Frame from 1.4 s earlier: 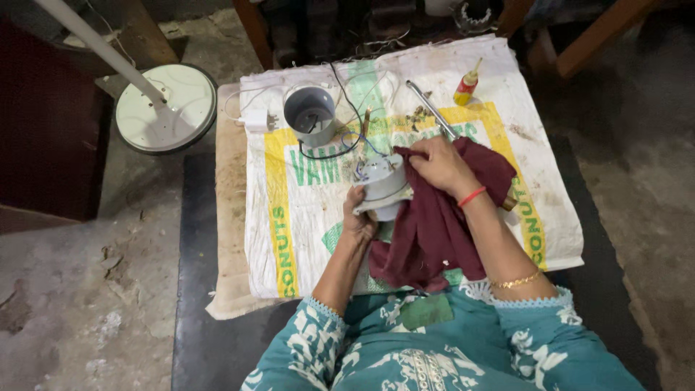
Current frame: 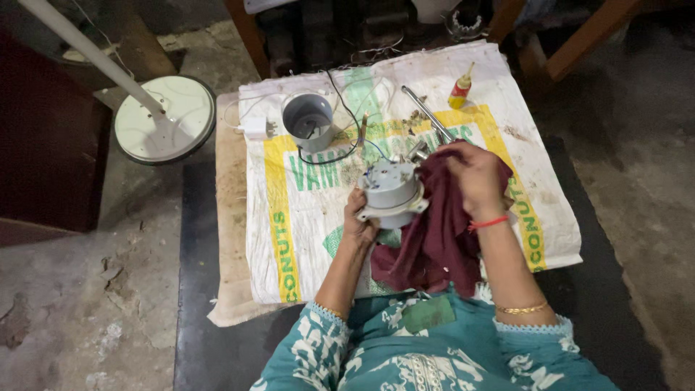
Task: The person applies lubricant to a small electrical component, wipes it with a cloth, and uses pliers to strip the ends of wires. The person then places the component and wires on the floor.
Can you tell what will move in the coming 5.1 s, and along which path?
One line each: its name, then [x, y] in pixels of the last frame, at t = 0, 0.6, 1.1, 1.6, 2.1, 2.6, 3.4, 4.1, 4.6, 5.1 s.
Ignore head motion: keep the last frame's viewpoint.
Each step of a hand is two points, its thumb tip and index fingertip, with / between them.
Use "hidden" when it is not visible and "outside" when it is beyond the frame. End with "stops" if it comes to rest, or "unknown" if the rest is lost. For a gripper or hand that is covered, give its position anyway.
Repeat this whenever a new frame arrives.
grey round electric motor: [391, 193] [373, 189] [363, 185] [354, 194] [368, 190] [377, 193] [378, 187] [359, 184] stops
maroon cloth: [437, 226] [452, 214] [460, 216] [464, 211] [441, 221] [434, 214] [431, 219] [437, 223] [431, 227] [447, 222]
left hand: [363, 192]/[371, 173] [317, 187]/[370, 171] [341, 181]/[371, 176] [325, 187]/[361, 173] [336, 190]/[376, 176] [353, 203]/[376, 185] [381, 222]/[369, 170] [363, 213]/[348, 159] [371, 221]/[323, 153] [383, 214]/[352, 167]
right hand: [448, 161]/[442, 151] [408, 186]/[404, 176] [397, 196]/[382, 186] [389, 193]/[368, 186] [441, 174]/[427, 161] [466, 165]/[468, 154] [465, 163]/[467, 153] [464, 162]/[465, 153] [459, 162]/[477, 144] [366, 177]/[370, 180]

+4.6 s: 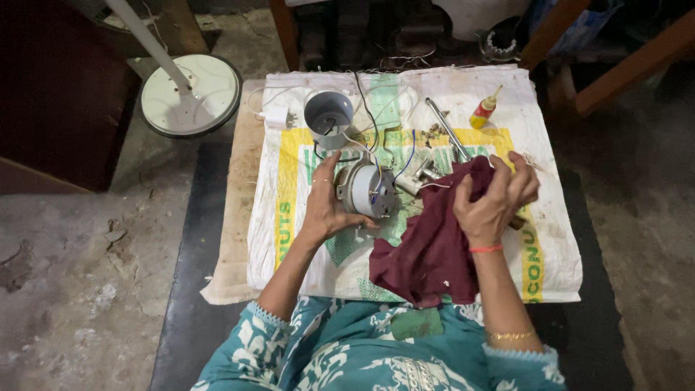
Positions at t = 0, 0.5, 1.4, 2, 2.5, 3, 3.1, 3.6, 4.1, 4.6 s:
grey round electric motor: [365, 190] [367, 191] [370, 203] [367, 191] [356, 187] stops
blue motor lead wire: hidden [380, 192] [386, 185] [402, 200] [414, 203] [427, 191] [429, 191] [417, 191] [421, 191] [423, 191]
left hand: [374, 226]/[337, 152] [388, 221]/[364, 169] [387, 174]/[381, 175] [363, 158]/[359, 159] [399, 210]/[406, 181] [414, 208]/[418, 192] [413, 208]/[421, 191] [402, 201]/[424, 173] [409, 202]/[421, 185] [410, 204]/[419, 186]
right hand: [471, 182]/[492, 166] [377, 182]/[380, 185] [389, 187]/[392, 185] [395, 206]/[405, 200] [431, 207]/[433, 199] [429, 192]/[434, 178] [430, 190]/[434, 182] [429, 195]/[431, 192] [431, 194]/[436, 191] [432, 191]/[437, 189]

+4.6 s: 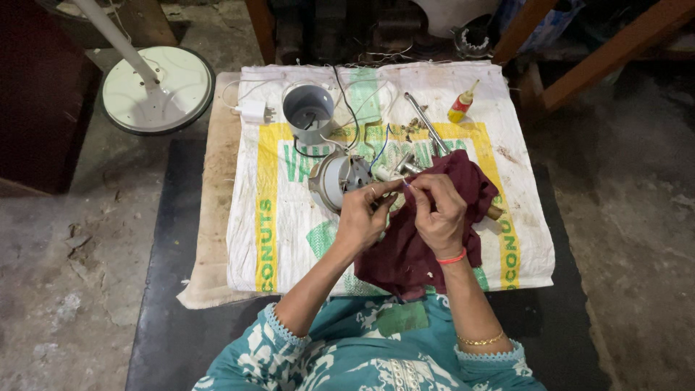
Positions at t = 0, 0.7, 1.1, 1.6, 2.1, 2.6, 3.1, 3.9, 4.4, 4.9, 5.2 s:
blue motor lead wire: [404, 185] [399, 187] [398, 191] [397, 193] [400, 195] [408, 205] [398, 186] [404, 188] [400, 192] [407, 189] [406, 190]
left hand: [392, 198]/[400, 180] [401, 182]/[393, 177] [398, 190]/[381, 173] [394, 190]/[384, 169] [400, 188]/[397, 175] [400, 214]/[399, 193] [395, 193]/[396, 189] [402, 192]/[405, 182] [403, 198]/[403, 188] [401, 191]/[407, 184] [406, 192]/[408, 184]
right hand: [413, 185]/[418, 183] [412, 189]/[415, 190] [404, 197]/[414, 183] [408, 185]/[404, 183] [420, 178]/[409, 185] [407, 186]/[405, 183] [410, 187]/[411, 185] [410, 188]/[418, 172] [411, 189]/[421, 189] [423, 189]/[425, 181] [422, 189]/[420, 181]

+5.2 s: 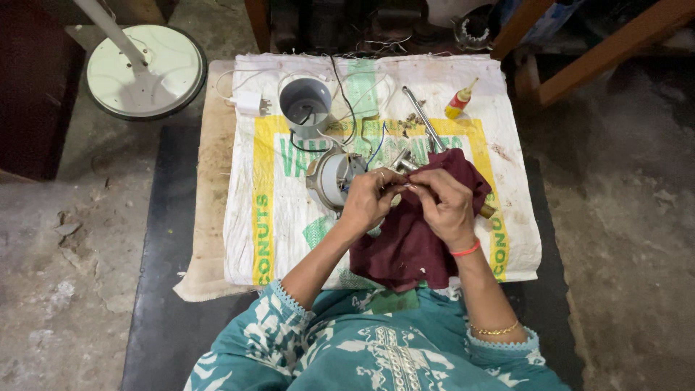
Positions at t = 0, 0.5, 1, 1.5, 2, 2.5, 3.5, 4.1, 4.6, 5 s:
blue motor lead wire: [402, 186] [406, 185] [404, 189] [404, 190] [398, 195] [400, 202] [397, 187] [407, 190] [395, 190] [394, 194]
left hand: [402, 187]/[404, 179] [402, 188]/[407, 178] [399, 192]/[403, 184] [393, 192]/[397, 186] [389, 196]/[397, 191] [390, 203]/[394, 198] [403, 196]/[405, 186] [410, 209]/[409, 195] [403, 204]/[402, 194] [402, 206]/[401, 198]
right hand: [417, 186]/[416, 178] [419, 186]/[414, 175] [413, 189]/[417, 188] [416, 191]/[419, 184] [410, 198]/[408, 188] [408, 194]/[407, 206] [423, 195]/[411, 183] [428, 194]/[424, 205] [412, 195]/[411, 186] [412, 192]/[413, 192]

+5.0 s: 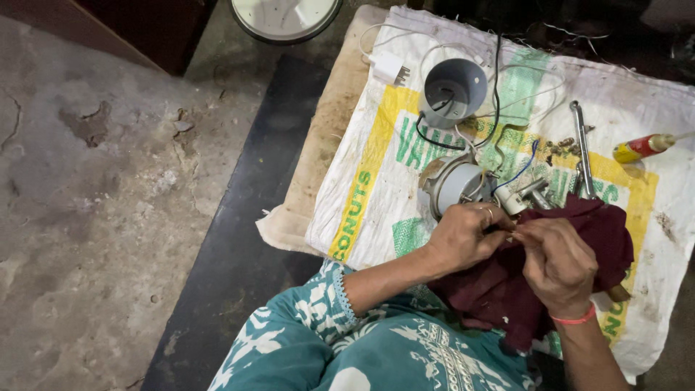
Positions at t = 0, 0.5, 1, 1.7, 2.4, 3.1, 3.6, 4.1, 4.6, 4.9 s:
white cylindrical capacitor with leads: [509, 199] [509, 199] [509, 199] [509, 199] [509, 199] [504, 179] [502, 169] [537, 144] [526, 207] [487, 228]
blue motor lead wire: [511, 230] [515, 221] [512, 223] [519, 231] [505, 208] stops
left hand: [503, 235]/[507, 225] [505, 232]/[502, 227] [499, 224]/[497, 217] [505, 249]/[506, 239] [458, 174]/[461, 159] [507, 190]/[498, 181] [498, 157]/[504, 155] [545, 128]/[554, 123] [512, 215]/[522, 189] [486, 211]/[490, 183]
right hand: [524, 227]/[526, 228] [521, 214]/[514, 231] [524, 229]/[521, 218] [519, 226]/[514, 247] [558, 215]/[543, 222] [555, 210]/[544, 223] [556, 204]/[548, 214] [527, 230]/[547, 217] [566, 227]/[561, 195] [520, 212]/[510, 203]

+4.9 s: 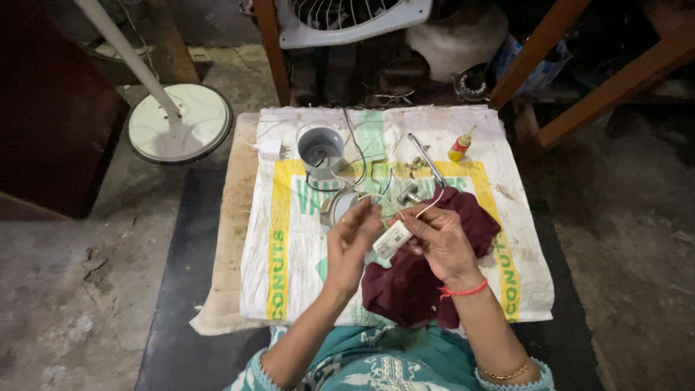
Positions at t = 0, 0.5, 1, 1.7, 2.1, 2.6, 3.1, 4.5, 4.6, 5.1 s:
maroon cloth: [424, 266] [424, 266] [424, 266] [424, 266] [424, 266] [439, 260] [479, 278] [502, 248] stops
white cylindrical capacitor with leads: [392, 240] [378, 248] [388, 316] [414, 292] [420, 295] [405, 309] [395, 318] [401, 297] [402, 297] [403, 291]
red-handled pliers: hidden hidden hidden hidden hidden hidden [431, 244] [441, 277] [447, 284] [452, 267]
left hand: [382, 225]/[378, 204] [359, 201]/[378, 202] [410, 265]/[415, 261] [419, 233]/[420, 235] [424, 234]/[425, 238] [422, 255]/[425, 257] [403, 265]/[407, 270] [407, 243]/[410, 248] [407, 241]/[412, 245] [410, 232]/[417, 235]
right hand: [410, 218]/[401, 215] [399, 230]/[397, 227] [416, 246]/[409, 243] [427, 215]/[426, 228] [432, 218]/[431, 230] [429, 228]/[453, 192] [535, 264]/[542, 261] [443, 290]/[431, 276] [447, 301]/[437, 272] [463, 294]/[452, 264]

